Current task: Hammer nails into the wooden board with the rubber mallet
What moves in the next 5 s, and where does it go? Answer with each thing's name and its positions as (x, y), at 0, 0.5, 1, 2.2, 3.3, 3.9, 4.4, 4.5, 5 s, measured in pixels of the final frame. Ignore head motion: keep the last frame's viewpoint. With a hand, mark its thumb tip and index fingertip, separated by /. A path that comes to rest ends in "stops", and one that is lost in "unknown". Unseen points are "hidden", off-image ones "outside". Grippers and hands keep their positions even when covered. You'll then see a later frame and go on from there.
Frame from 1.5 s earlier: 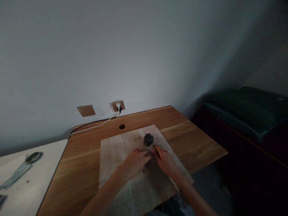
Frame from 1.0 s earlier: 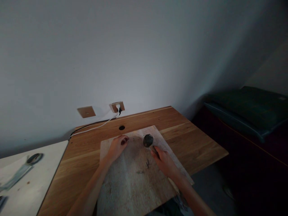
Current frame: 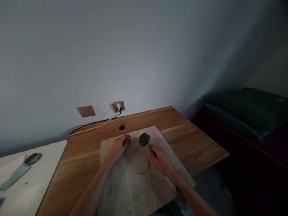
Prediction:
black rubber mallet with pale handle: (149, 149) (136, 144) (138, 143) (153, 149) (148, 149) (131, 144) (144, 147) (151, 149) (155, 150)
left hand: (128, 142)/(131, 139) (125, 143)/(129, 134) (126, 143)/(129, 133) (124, 142)/(126, 142) (123, 144)/(126, 141) (122, 145)/(123, 131) (123, 144)/(125, 134) (123, 144)/(126, 135) (152, 176)/(151, 177)
right hand: (148, 150)/(147, 151) (135, 145)/(134, 145) (137, 146)/(136, 146) (153, 151)/(151, 149) (148, 151)/(147, 152) (131, 147)/(130, 147) (144, 150)/(143, 151) (151, 152)/(149, 152) (155, 153)/(153, 150)

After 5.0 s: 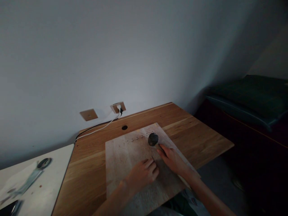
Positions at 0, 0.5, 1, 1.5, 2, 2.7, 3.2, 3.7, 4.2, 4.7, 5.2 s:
black rubber mallet with pale handle: (158, 147) (158, 147) (158, 147) (158, 147) (133, 143) (129, 144) (151, 141) (157, 145) (157, 145) (155, 146) (127, 145)
small metal nail: hidden hidden hidden hidden hidden hidden hidden (131, 143) (119, 144) (120, 145) hidden
left hand: (157, 171)/(156, 172) (148, 163)/(150, 165) (122, 143)/(123, 142) (123, 144)/(125, 143) (122, 144)/(124, 138) (121, 147)/(123, 137) (136, 153)/(142, 150) (128, 147)/(131, 146) (118, 145)/(118, 145) (118, 146)/(120, 146) (117, 147)/(117, 139)
right hand: (158, 150)/(156, 147) (158, 150)/(156, 148) (159, 149)/(156, 148) (159, 149)/(157, 148) (134, 146)/(134, 148) (129, 148)/(130, 148) (150, 144)/(149, 145) (157, 147)/(155, 147) (157, 147)/(155, 148) (155, 149)/(153, 149) (127, 149)/(127, 150)

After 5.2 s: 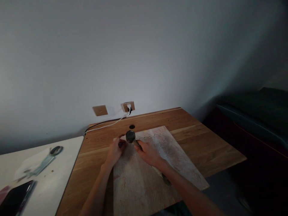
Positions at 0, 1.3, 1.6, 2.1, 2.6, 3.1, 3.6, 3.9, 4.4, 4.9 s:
black rubber mallet with pale handle: (135, 143) (133, 144) (153, 150) (165, 158) (159, 156) stops
pale square wooden board: (152, 168) (152, 168) (152, 168) (152, 168) (154, 163) (194, 143) (196, 141) (192, 144) (149, 161) (147, 162)
left hand: (125, 144)/(125, 136) (124, 145)/(125, 137) (126, 144)/(126, 137) (117, 161)/(116, 153) (132, 179)/(133, 166) (170, 157)/(173, 151) (166, 131)/(165, 126) (161, 125)/(159, 120) (125, 138)/(125, 135) (123, 141)/(127, 139)
right hand: (136, 146)/(135, 148) (133, 148)/(133, 149) (152, 148)/(151, 147) (164, 168)/(159, 161) (187, 173)/(181, 162) (235, 150)/(236, 145) (237, 145)/(238, 143) (238, 147)/(237, 145) (194, 151)/(189, 148) (153, 133)/(154, 131)

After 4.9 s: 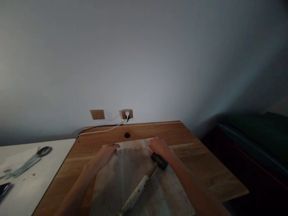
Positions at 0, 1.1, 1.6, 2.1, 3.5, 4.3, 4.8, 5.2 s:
black rubber mallet with pale handle: (151, 172) (151, 172) (151, 172) (151, 172) (151, 172) (151, 172) (150, 175) (161, 180)
pale square wooden board: (139, 180) (139, 180) (139, 180) (139, 180) (97, 182) (135, 182) (134, 179) (134, 179)
left hand: (115, 151)/(120, 149) (124, 150)/(126, 152) (127, 150)/(129, 150) (131, 149)/(129, 152) (58, 189)/(57, 186) (99, 185)/(101, 178) (132, 167)/(133, 153) (151, 172)/(153, 159)
right hand: (148, 146)/(150, 144) (138, 149)/(139, 147) (135, 149)/(134, 149) (156, 151)/(152, 147) (139, 189)/(137, 179) (178, 182)/(175, 175) (139, 187)/(138, 182) (158, 195)/(154, 197)

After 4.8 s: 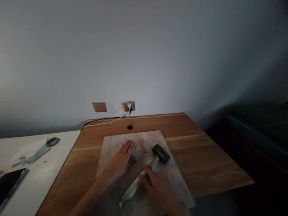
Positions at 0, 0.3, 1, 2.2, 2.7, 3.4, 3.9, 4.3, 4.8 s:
black rubber mallet with pale handle: (152, 164) (163, 168) (170, 160) (168, 161) (168, 161) (168, 161) (168, 162) (170, 156) (165, 148)
left hand: (135, 157)/(135, 143) (153, 161)/(155, 149) (137, 162)/(143, 156) (148, 138)/(152, 139) (150, 136)/(154, 138) (151, 137)/(156, 138) (151, 139)/(155, 140) (150, 140)/(155, 135) (150, 140)/(154, 134)
right hand: (141, 175)/(140, 170) (159, 183)/(155, 184) (174, 181)/(172, 164) (175, 180)/(171, 165) (175, 180)/(172, 165) (176, 180)/(172, 165) (174, 179)/(171, 167) (173, 172)/(174, 163) (167, 161)/(166, 152)

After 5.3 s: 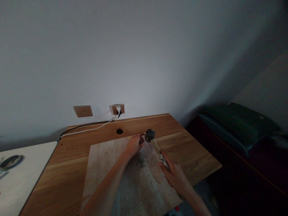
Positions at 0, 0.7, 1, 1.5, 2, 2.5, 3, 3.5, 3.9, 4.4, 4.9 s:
black rubber mallet with pale handle: (156, 148) (156, 148) (156, 149) (161, 156) (160, 155) (161, 155) (161, 155) (161, 154) (161, 155) (148, 150) (157, 154)
left hand: (142, 143)/(145, 136) (142, 143)/(146, 137) (142, 143)/(145, 137) (141, 151)/(144, 149) (142, 164)/(144, 164) (135, 145)/(138, 144) (137, 143)/(140, 144) (137, 142)/(139, 142) (138, 143)/(141, 142) (136, 145)/(139, 137) (142, 156)/(145, 153)
right hand: (160, 161)/(157, 151) (160, 162)/(158, 152) (160, 163)/(157, 151) (165, 170)/(160, 160) (164, 170)/(161, 159) (166, 169)/(160, 159) (166, 169)/(161, 158) (166, 169)/(161, 159) (165, 168)/(161, 159) (154, 163)/(150, 152) (162, 167)/(158, 157)

